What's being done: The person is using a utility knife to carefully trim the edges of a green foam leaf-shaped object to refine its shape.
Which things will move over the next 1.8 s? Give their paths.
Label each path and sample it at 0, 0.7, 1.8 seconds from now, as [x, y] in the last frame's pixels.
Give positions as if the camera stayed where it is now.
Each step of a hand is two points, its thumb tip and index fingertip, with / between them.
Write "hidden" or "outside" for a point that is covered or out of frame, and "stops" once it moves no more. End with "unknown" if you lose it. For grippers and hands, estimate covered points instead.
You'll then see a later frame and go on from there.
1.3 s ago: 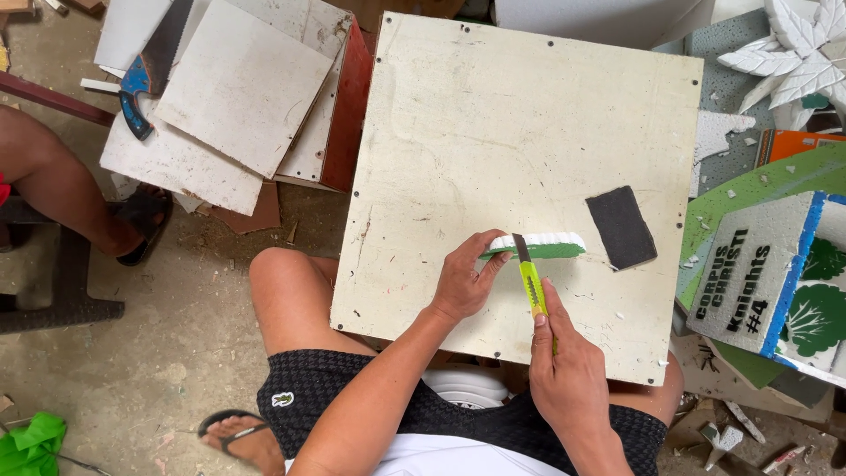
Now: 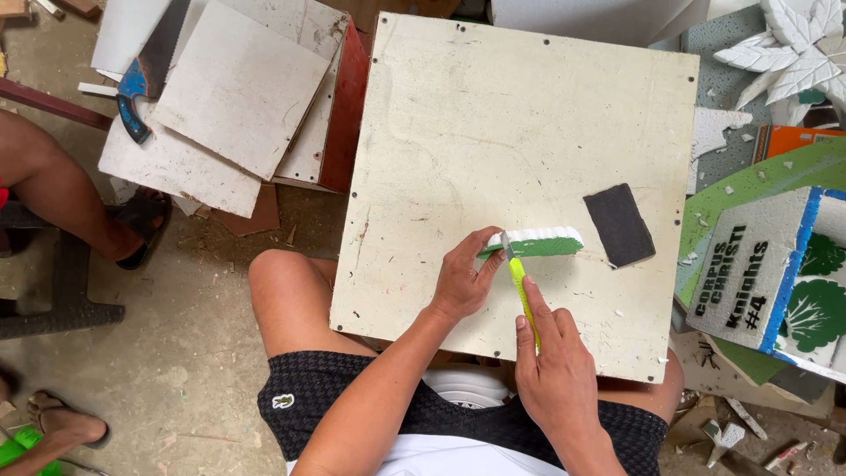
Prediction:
yellow-green utility knife: [522, 290] [577, 269] [563, 279]
left hand: [506, 254]/[502, 231] [506, 251]/[499, 222] [498, 230]/[500, 212]
right hand: [523, 323]/[529, 279] [579, 299]/[587, 259] [560, 309]/[574, 270]

